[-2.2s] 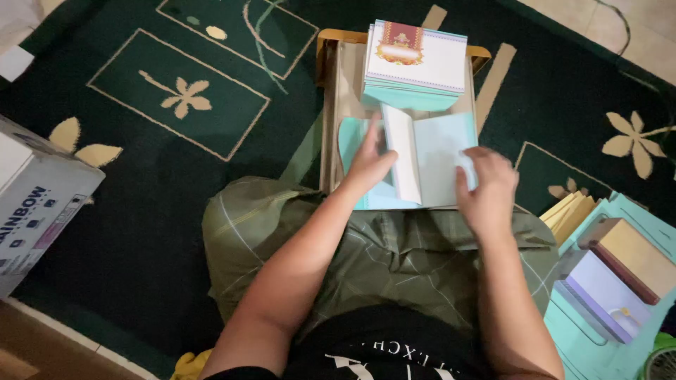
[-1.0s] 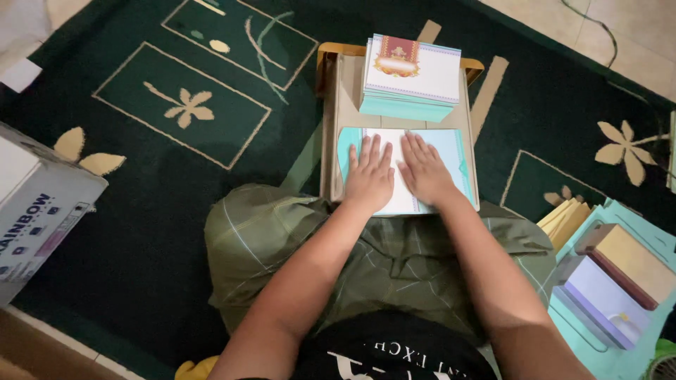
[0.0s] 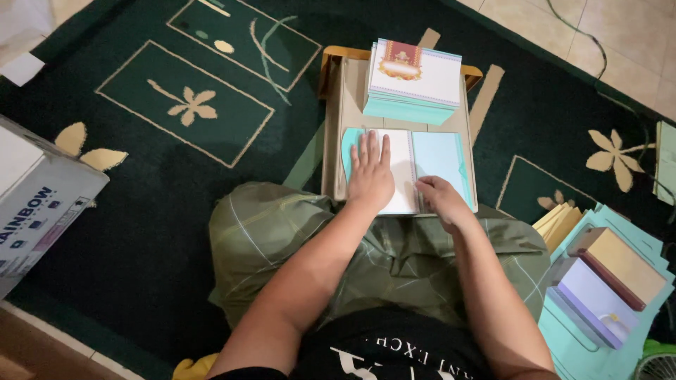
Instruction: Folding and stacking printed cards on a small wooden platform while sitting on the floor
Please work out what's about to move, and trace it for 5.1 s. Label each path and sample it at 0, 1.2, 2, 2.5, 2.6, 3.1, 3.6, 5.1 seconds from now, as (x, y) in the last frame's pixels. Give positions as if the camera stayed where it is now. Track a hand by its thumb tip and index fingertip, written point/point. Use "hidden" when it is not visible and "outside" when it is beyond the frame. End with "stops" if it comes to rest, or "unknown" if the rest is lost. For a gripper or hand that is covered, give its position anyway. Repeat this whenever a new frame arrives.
left hand: (382, 169)/(386, 137) (396, 173)/(395, 149) (385, 168)/(385, 147) (401, 182)/(421, 177) (403, 180)/(419, 178) (400, 176)/(416, 157) (389, 164)/(385, 136) (395, 221)/(398, 171)
right hand: (413, 183)/(417, 183) (404, 189)/(410, 166) (402, 195)/(402, 167) (432, 190)/(445, 168) (438, 188)/(445, 170) (420, 182)/(413, 180) (397, 173)/(398, 148) (419, 180)/(419, 161)

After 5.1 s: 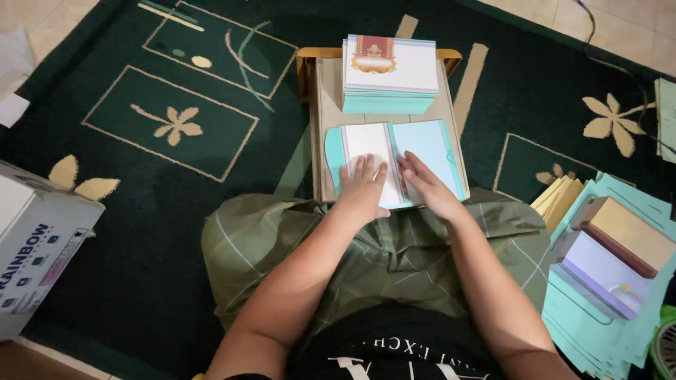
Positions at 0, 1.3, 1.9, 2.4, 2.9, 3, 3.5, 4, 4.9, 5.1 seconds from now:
turquoise and white printed card: (374, 165) (406, 135) (394, 61) stops
turquoise and white printed card: (428, 151) (428, 151) (428, 151) (397, 162) (397, 164) (398, 164) (387, 162) (383, 166) (382, 166) (376, 165)
left hand: (386, 216)/(384, 165) (350, 137)/(352, 115) (412, 182)/(410, 155) (416, 188)/(405, 154) (412, 186)/(404, 154) (411, 186)/(402, 156) (413, 164)/(406, 161) (399, 155)/(402, 159) (383, 160)/(379, 138) (383, 160)/(378, 137)
right hand: (403, 172)/(403, 152) (435, 134)/(439, 125) (434, 81)/(455, 58) (450, 178)/(462, 164) (450, 166)/(459, 162) (448, 161)/(463, 164) (455, 159)/(430, 154) (448, 165)/(440, 147) (394, 154)/(391, 130) (401, 195)/(398, 166)

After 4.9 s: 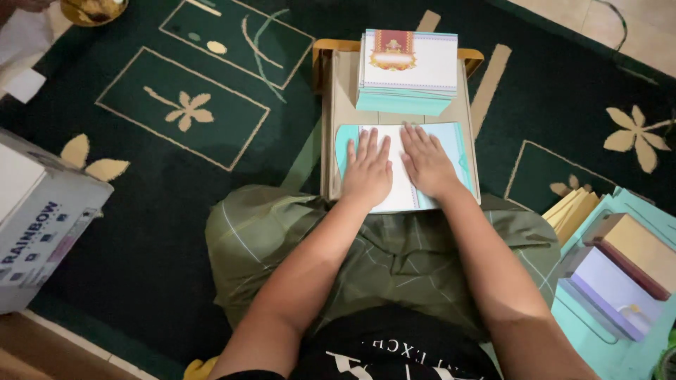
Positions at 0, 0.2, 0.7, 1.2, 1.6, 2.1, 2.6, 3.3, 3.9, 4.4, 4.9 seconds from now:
turquoise and white printed card: (389, 169) (383, 169) (382, 173) (382, 179) (401, 159) (397, 168) (393, 168) (395, 174) (399, 168) (389, 168) (390, 170)
left hand: (391, 162)/(388, 139) (390, 162)/(387, 138) (384, 165)/(385, 138) (407, 166)/(421, 159) (381, 144)/(377, 133) (400, 169)/(400, 142) (402, 174)/(398, 148) (399, 171)/(400, 162) (407, 180)/(425, 173) (401, 167)/(394, 141) (394, 163)/(382, 137)
right hand: (403, 157)/(401, 132) (406, 199)/(406, 169) (412, 190)/(425, 176) (444, 175)/(440, 170) (442, 177)/(449, 159) (429, 181)/(436, 159) (411, 172)/(405, 147) (442, 179)/(423, 169) (454, 172)/(448, 160) (410, 174)/(407, 160) (405, 190)/(410, 163)

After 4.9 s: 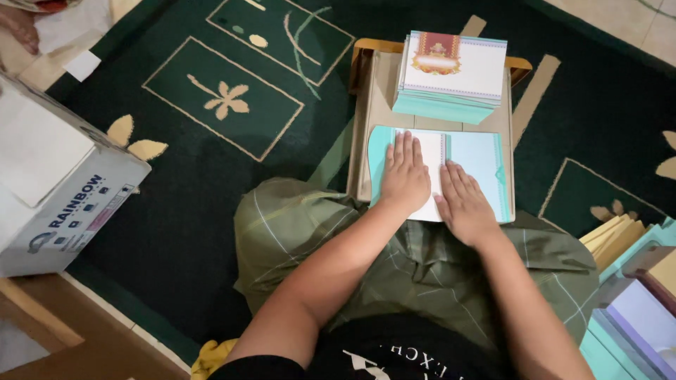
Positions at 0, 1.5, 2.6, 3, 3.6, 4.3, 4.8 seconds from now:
turquoise and white printed card: (423, 175) (470, 68) (454, 64) stops
turquoise and white printed card: (477, 160) (477, 160) (441, 171) (437, 173) (424, 167) stops
left hand: (426, 168)/(416, 141) (399, 138)/(386, 118) (453, 202)/(448, 167) (453, 222)/(448, 171) (453, 165)/(453, 177) (415, 165)/(412, 114) (425, 173)/(421, 146)
right hand: (435, 197)/(443, 171) (520, 56)/(521, 44) (491, 187)/(503, 183) (491, 185)/(508, 185) (485, 187)/(463, 175) (449, 202)/(441, 174) (427, 156)/(434, 128)

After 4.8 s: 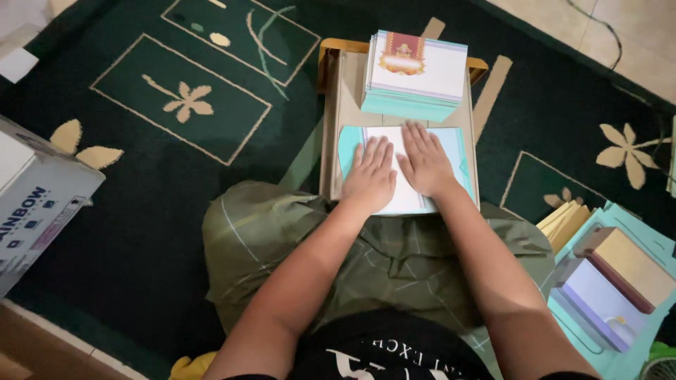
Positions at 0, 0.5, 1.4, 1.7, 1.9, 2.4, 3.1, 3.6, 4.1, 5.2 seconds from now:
turquoise and white printed card: (395, 170) (401, 178) (376, 178) (392, 202) (401, 172) (389, 176) (389, 181) (394, 177) (395, 175) (384, 181)
left hand: (397, 174)/(392, 147) (394, 176)/(390, 150) (402, 198)/(417, 162) (408, 171)/(401, 166) (385, 138)/(382, 150) (397, 172)/(398, 152) (392, 175)/(390, 148) (402, 190)/(418, 184) (405, 180)/(414, 177) (396, 180)/(387, 150)
right hand: (397, 157)/(403, 129) (407, 175)/(394, 159) (466, 158)/(458, 143) (470, 158)/(459, 144) (461, 161)/(444, 151) (415, 171)/(419, 151) (401, 182)/(401, 153) (448, 168)/(445, 164) (441, 171)/(427, 172) (403, 189)/(405, 161)

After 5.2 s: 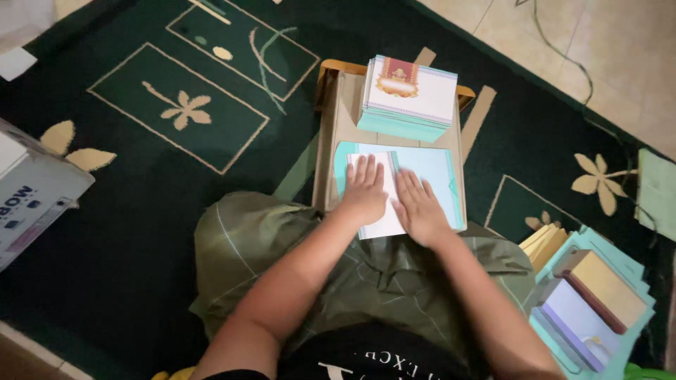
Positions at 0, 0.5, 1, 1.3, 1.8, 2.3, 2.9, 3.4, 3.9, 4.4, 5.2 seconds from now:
turquoise and white printed card: (376, 194) (377, 177) (422, 138) (417, 79) (413, 88) stops
turquoise and white printed card: (431, 174) (431, 174) (431, 174) (431, 174) (398, 185) (406, 187) (390, 182) (389, 183) (380, 183) stops
left hand: (387, 194)/(380, 165) (381, 208)/(382, 210) (372, 155)/(360, 129) (379, 172)/(383, 149) (411, 234)/(412, 185) (420, 229)/(414, 192) (411, 180)/(407, 181) (406, 188)/(404, 181) (388, 185)/(386, 160) (383, 181)/(379, 155) (397, 189)/(415, 185)
right hand: (394, 203)/(397, 176) (454, 190)/(439, 172) (458, 136)/(467, 126) (450, 75)/(458, 65) (452, 206)/(464, 193) (458, 208)/(465, 198) (440, 227)/(425, 188) (458, 232)/(461, 192) (408, 220)/(397, 199) (394, 192)/(395, 165) (447, 181)/(475, 161)

